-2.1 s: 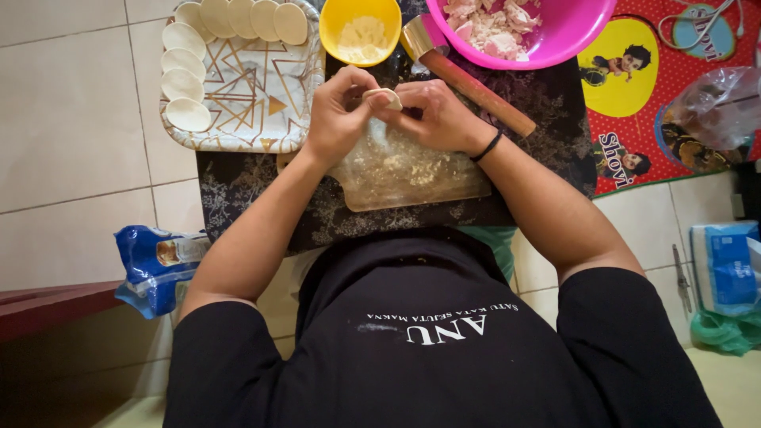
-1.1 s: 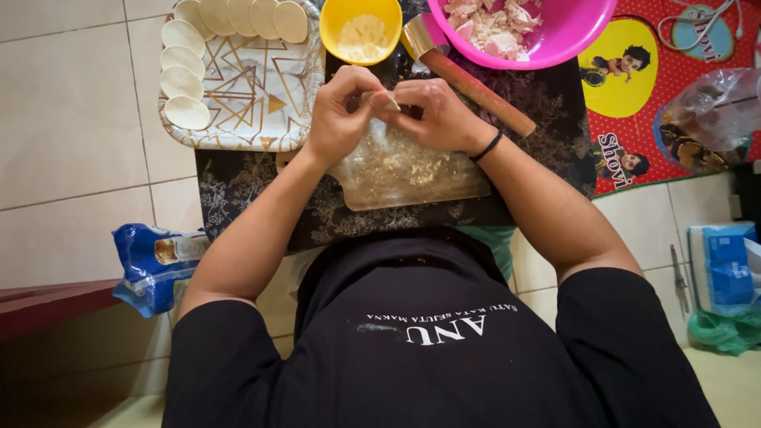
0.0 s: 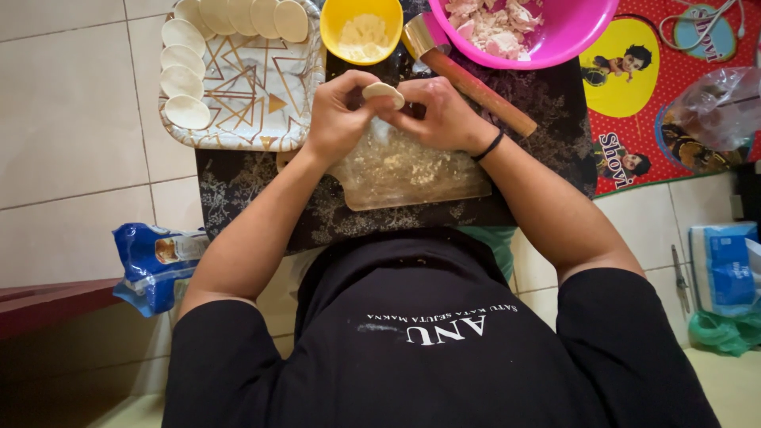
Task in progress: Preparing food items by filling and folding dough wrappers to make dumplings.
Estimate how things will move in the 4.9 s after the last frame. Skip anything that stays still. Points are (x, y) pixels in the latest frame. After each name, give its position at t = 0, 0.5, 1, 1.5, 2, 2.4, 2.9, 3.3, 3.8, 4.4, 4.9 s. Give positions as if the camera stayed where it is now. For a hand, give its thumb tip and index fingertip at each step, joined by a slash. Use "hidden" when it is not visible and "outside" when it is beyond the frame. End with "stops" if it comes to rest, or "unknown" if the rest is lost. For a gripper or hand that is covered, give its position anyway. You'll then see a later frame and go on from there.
left hand: (393, 106)/(387, 89) (393, 103)/(387, 85) (387, 96)/(388, 94) (382, 92)/(384, 93) (383, 89)/(379, 92) (389, 96)/(386, 97) (388, 95)/(383, 95) (392, 100)/(384, 101) (384, 86)/(383, 83) (387, 95)/(382, 77) (388, 97)/(387, 85)
right hand: (386, 118)/(379, 113) (385, 119)/(382, 116) (385, 116)/(383, 118) (384, 114)/(383, 120) (384, 109)/(396, 125) (383, 117)/(398, 125) (382, 119)/(388, 123) (382, 121)/(379, 123) (388, 109)/(396, 118) stops

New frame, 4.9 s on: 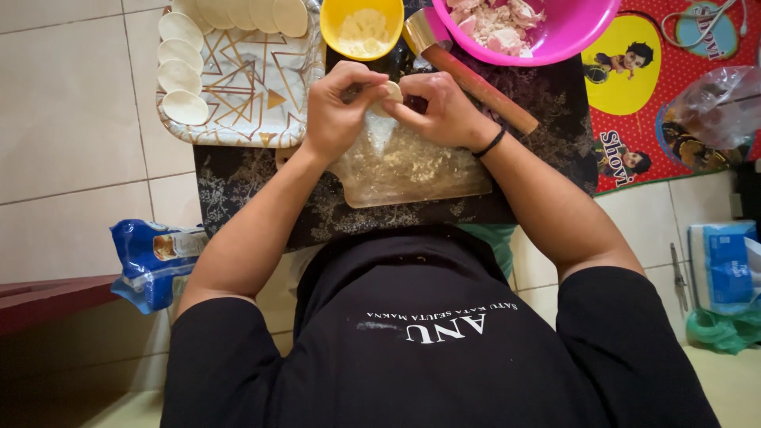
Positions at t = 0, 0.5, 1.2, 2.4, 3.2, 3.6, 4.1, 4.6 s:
left hand: (388, 91)/(388, 79) (384, 85)/(384, 59) (384, 88)/(387, 76) (390, 90)/(391, 80) (395, 94)/(395, 84) (393, 92)/(390, 93) (390, 89)/(388, 84) (391, 88)/(389, 84)
right hand: (387, 108)/(401, 114) (386, 108)/(398, 112) (383, 114)/(386, 113) (384, 112)/(386, 115) (381, 114)/(380, 114) (382, 114)/(386, 120) (383, 115)/(382, 116) (385, 114)/(382, 114)

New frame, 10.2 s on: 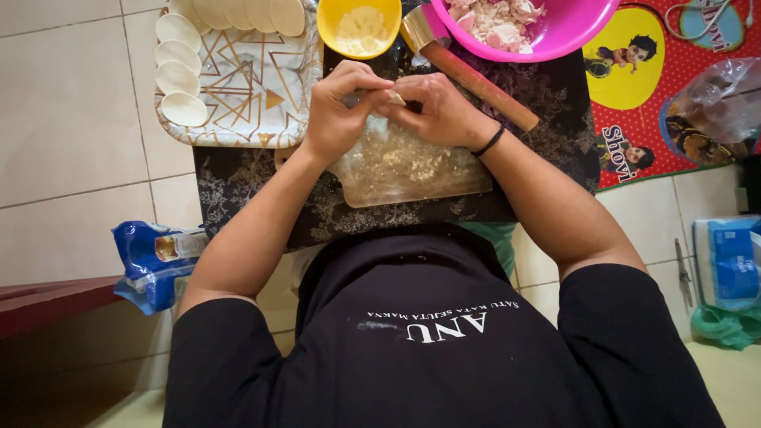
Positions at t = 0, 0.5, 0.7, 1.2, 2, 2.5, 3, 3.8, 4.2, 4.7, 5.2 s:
round dough wrapper: (394, 96) (393, 97) (393, 97) (392, 97) (392, 96) (391, 98) (395, 91) (382, 92) (381, 86) stops
left hand: (390, 97)/(391, 87) (394, 98)/(392, 86) (393, 99)/(391, 89) (396, 98)/(393, 87) (395, 96)/(390, 84) (391, 100)/(382, 98) (393, 92)/(387, 87) (394, 98)/(385, 95) (393, 102)/(388, 77) (385, 90)/(382, 85) (385, 98)/(384, 71)
right hand: (383, 114)/(379, 111) (383, 116)/(378, 110) (381, 115)/(380, 113) (382, 115)/(378, 113) (379, 115)/(377, 113) (379, 115)/(376, 115) (382, 100)/(397, 113) (386, 114)/(385, 113) (383, 111)/(381, 110) (384, 112)/(387, 114) (381, 112)/(379, 108)

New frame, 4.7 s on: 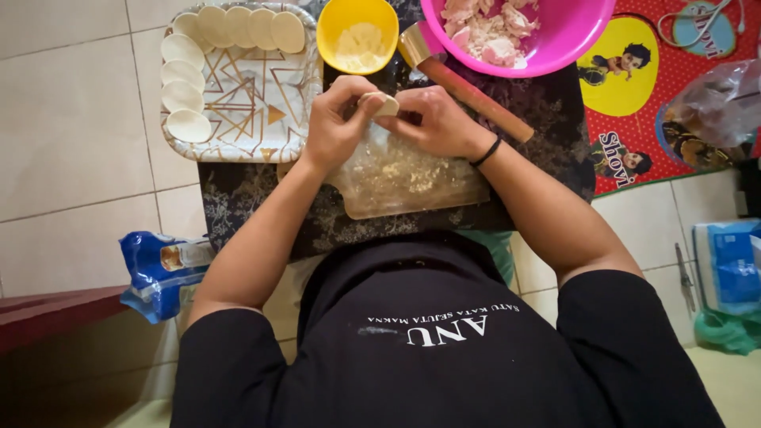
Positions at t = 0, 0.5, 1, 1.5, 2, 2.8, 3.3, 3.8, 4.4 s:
left hand: (384, 103)/(382, 98) (385, 110)/(383, 85) (379, 99)/(378, 88) (383, 97)/(382, 87) (379, 96)/(380, 92) (378, 92)/(382, 87) (378, 92)/(383, 86) (379, 92)/(383, 83) (382, 92)/(385, 79)

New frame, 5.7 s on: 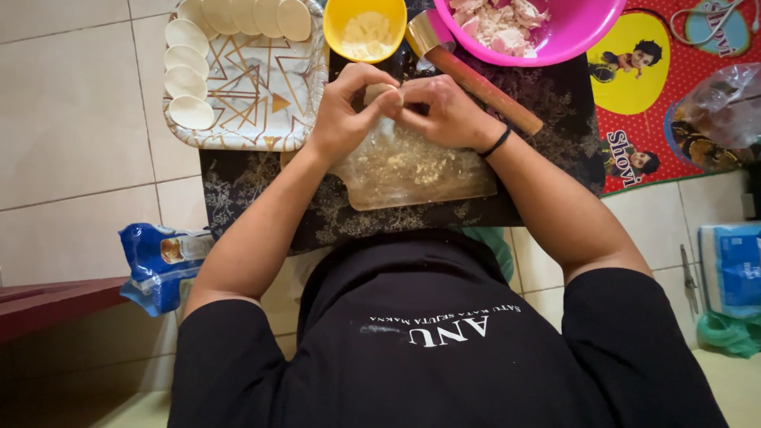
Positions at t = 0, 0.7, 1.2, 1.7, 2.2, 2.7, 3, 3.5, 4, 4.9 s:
left hand: (402, 100)/(397, 89) (398, 98)/(393, 99) (398, 98)/(387, 93) (400, 106)/(393, 98) (393, 92)/(391, 87) (389, 90)/(387, 86) (395, 99)/(390, 82) (389, 91)/(382, 77) (390, 97)/(388, 71) (385, 92)/(388, 78)
right hand: (386, 114)/(384, 119) (390, 119)/(387, 118) (386, 116)/(393, 121) (388, 114)/(397, 118) (391, 118)/(386, 121) (388, 118)/(393, 120) (388, 110)/(407, 121) (390, 108)/(402, 116) (395, 98)/(396, 101) (392, 110)/(394, 114)

